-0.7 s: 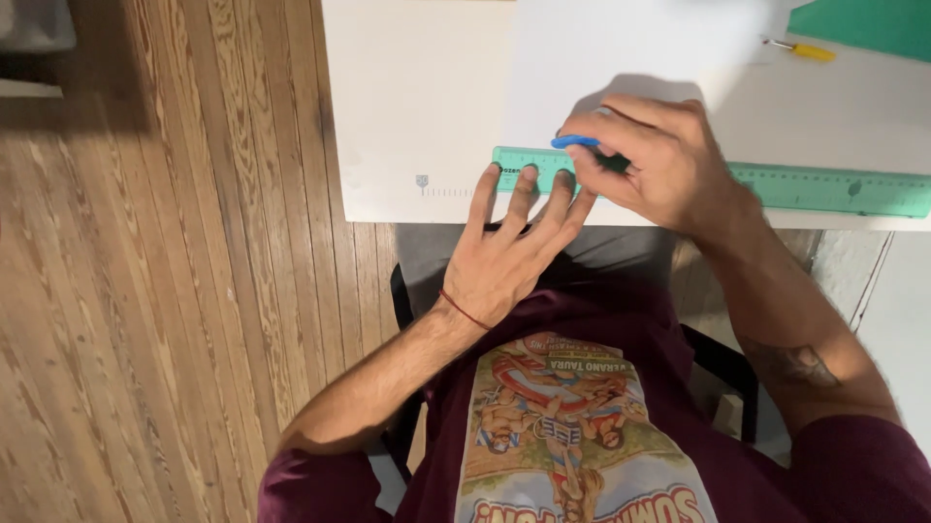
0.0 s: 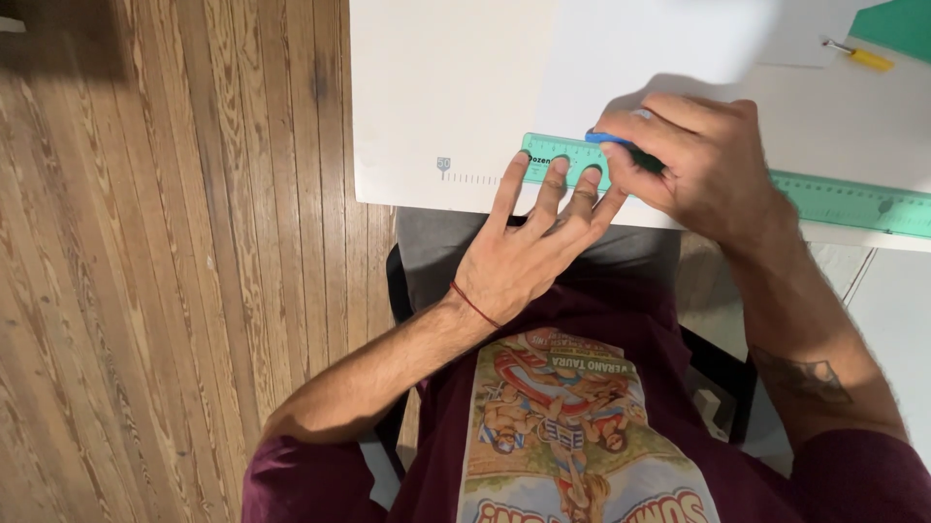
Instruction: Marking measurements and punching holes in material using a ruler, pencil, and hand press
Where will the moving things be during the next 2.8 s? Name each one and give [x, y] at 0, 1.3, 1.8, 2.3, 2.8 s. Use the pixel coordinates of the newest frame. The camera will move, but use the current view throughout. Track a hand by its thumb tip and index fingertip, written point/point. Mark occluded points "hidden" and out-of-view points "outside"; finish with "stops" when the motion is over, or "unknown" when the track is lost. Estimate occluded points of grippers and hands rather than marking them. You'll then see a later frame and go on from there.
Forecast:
long green plastic ruler: [745, 189] [750, 186] [740, 190] [739, 231] outside
blue marker pen: [623, 148] [624, 145] [627, 146] [882, 192] outside
left hand: [581, 204]/[619, 180] [585, 203]/[617, 180] [581, 206]/[620, 182] [586, 240]/[610, 221] [724, 119]/[725, 99]
right hand: [611, 127]/[603, 133] [620, 128]/[608, 136] [620, 133]/[609, 131] [876, 189]/[884, 179] outside

